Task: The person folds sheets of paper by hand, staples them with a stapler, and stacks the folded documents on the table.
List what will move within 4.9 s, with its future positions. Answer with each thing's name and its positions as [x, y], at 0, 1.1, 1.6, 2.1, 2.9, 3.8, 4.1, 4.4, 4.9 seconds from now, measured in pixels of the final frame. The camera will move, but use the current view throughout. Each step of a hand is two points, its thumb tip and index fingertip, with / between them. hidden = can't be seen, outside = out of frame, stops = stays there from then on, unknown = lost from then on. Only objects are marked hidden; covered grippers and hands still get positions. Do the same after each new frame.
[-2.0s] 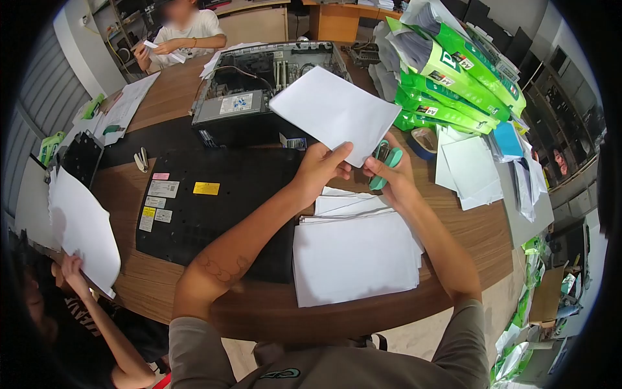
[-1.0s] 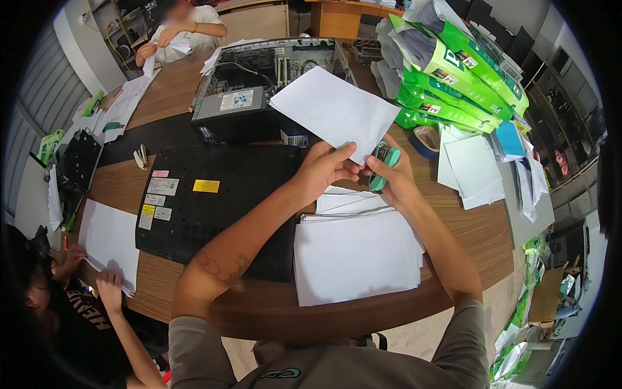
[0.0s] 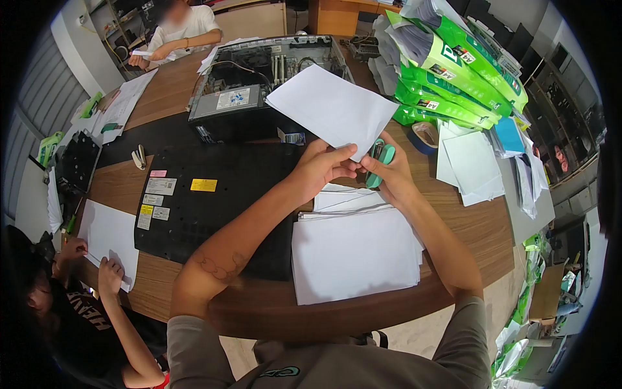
mint green stapler: [379, 162] [368, 168] [358, 165] [359, 166] [362, 163] hidden hidden hidden [376, 167]
set of white paper sheets: [332, 108] [317, 91] [312, 85] [312, 82] [320, 85] [350, 164] [361, 157] [377, 140] [410, 130]
left hand: [354, 147]/[356, 145] [345, 137]/[349, 140] [344, 131]/[347, 131] [347, 133]/[347, 129] [352, 139]/[351, 129] [325, 157]/[334, 152] [327, 141]/[339, 140] [353, 151]/[360, 148] [377, 209]/[378, 198]
right hand: [363, 159]/[364, 131] [351, 178]/[356, 139] [344, 183]/[347, 138] [344, 181]/[352, 139] [347, 172]/[355, 140] [355, 174]/[359, 150] [372, 180]/[371, 149] [385, 137]/[388, 121] [450, 149]/[447, 139]

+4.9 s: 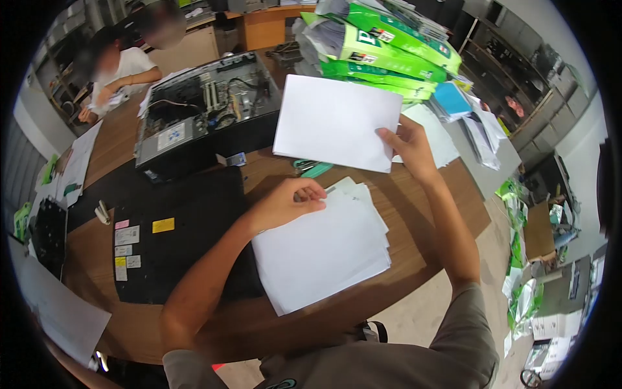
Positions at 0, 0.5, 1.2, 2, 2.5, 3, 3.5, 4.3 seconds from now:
set of white paper sheets: [337, 123] [414, 135] stops
left hand: [324, 206]/[324, 196] [322, 226]/[325, 194] [321, 231]/[323, 207] [320, 232]/[328, 212] [321, 230]/[325, 216] [318, 232]/[325, 221] [322, 231]/[331, 210] [320, 222]/[337, 188]
right hand: [382, 130]/[378, 121] [410, 153]/[421, 131] [365, 225]/[360, 198] [364, 224]/[352, 203] [369, 222]/[373, 187] [363, 228]/[359, 205] [362, 229]/[355, 211] [373, 224]/[361, 192]

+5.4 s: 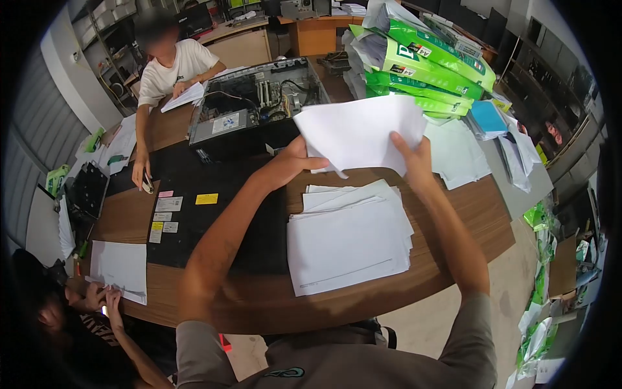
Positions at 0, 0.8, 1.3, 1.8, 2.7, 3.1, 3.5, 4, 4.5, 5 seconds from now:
set of white paper sheets: [360, 133] [341, 144] [347, 138] [346, 134] [339, 120] [340, 123] [354, 142] [343, 129] [348, 123] [346, 124]
left hand: [328, 164]/[330, 132] [319, 148]/[315, 138] [317, 148]/[314, 139] [317, 149]/[311, 140] [311, 104]/[310, 95] [333, 143]/[329, 137] [327, 154]/[332, 145] [328, 142]/[328, 153] [330, 150]/[325, 149] [327, 152]/[321, 151]
right hand: [395, 135]/[393, 134] [364, 147]/[367, 138] [363, 148]/[367, 135] [364, 152]/[369, 137] [354, 141]/[359, 122] [342, 148]/[344, 141] [350, 147]/[351, 139] [344, 157]/[346, 144] [349, 152]/[352, 143] [349, 152]/[352, 143]

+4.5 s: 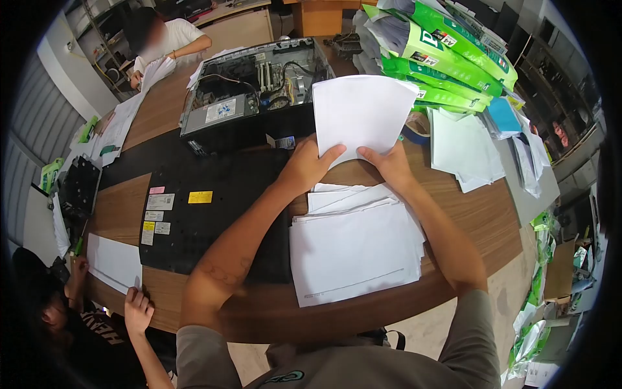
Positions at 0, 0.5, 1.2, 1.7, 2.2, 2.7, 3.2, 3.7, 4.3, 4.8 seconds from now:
mint green stapler: hidden hidden hidden hidden hidden hidden hidden [375, 140] [335, 162] [334, 159]
set of white paper sheets: [362, 115] [359, 116] [360, 116] [370, 111] [363, 115] [371, 108] [341, 112] [297, 95] [284, 90] [276, 89]
left hand: [342, 146]/[335, 144] [337, 148]/[329, 145] [337, 146]/[332, 144] [341, 146]/[336, 143] [335, 159]/[327, 156] [341, 161]/[336, 153] [341, 147]/[335, 136] [312, 117]/[301, 108] [308, 117]/[310, 118] [304, 115]/[309, 113]
right hand: [362, 148]/[365, 137] [362, 148]/[365, 137] [361, 146]/[365, 135] [367, 140]/[371, 127] [364, 146]/[368, 131] [371, 142]/[376, 126] [365, 140]/[366, 121] [372, 150]/[373, 128] [330, 178]/[332, 149] [332, 175]/[333, 144]

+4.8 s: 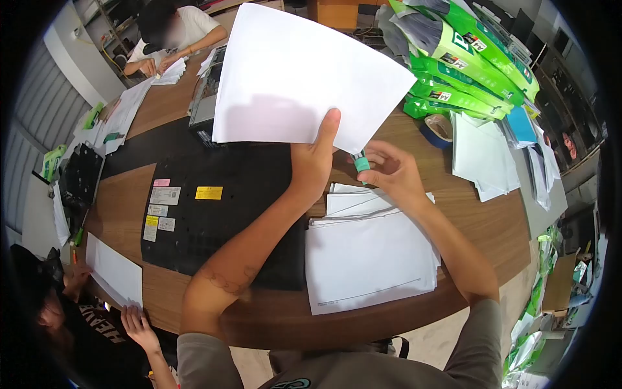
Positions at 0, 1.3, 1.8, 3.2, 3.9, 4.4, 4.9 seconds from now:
mint green stapler: [361, 161] [362, 161] [364, 162] [379, 170] stops
set of white paper sheets: [306, 80] [312, 88] [315, 87] [332, 93] [479, 152] stops
left hand: [333, 111]/[337, 108] [336, 118]/[340, 125] [340, 120]/[341, 118] [361, 131]/[357, 122] [379, 236]/[393, 209] [380, 234]/[396, 205] [383, 238]/[394, 222]
right hand: [357, 178]/[358, 144] [356, 176]/[364, 145] [358, 175]/[364, 148] [381, 140]/[378, 144] [439, 237]/[448, 208] [408, 263]/[410, 233] [419, 264]/[427, 244]

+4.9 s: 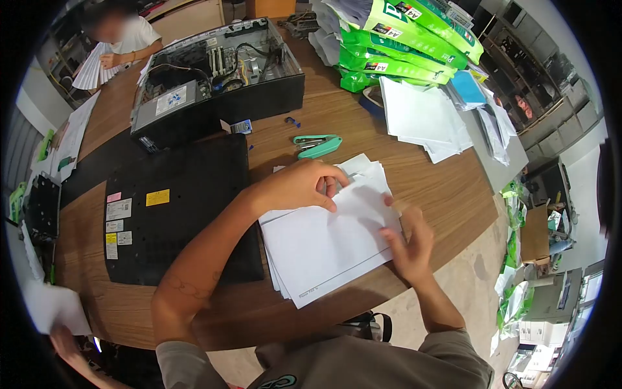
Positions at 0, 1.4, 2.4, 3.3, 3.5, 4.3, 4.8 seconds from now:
mint green stapler: [318, 145] [318, 145] [318, 145] [318, 145] [333, 126] hidden hidden
white sheets with printed line: [328, 239] [327, 241] [328, 242] [345, 217] [377, 191] [311, 110] [310, 104]
left hand: [333, 211]/[342, 194] [320, 212]/[331, 205] [326, 210]/[338, 194] [326, 179]/[333, 165] [325, 146]/[330, 137] [278, 125]/[271, 106] [286, 121]/[280, 113]
right hand: [376, 232]/[379, 209] [378, 221]/[386, 186] [376, 216]/[375, 190] [383, 189]/[379, 185] [423, 163]/[417, 163] [333, 126]/[332, 115] [338, 118]/[339, 109]

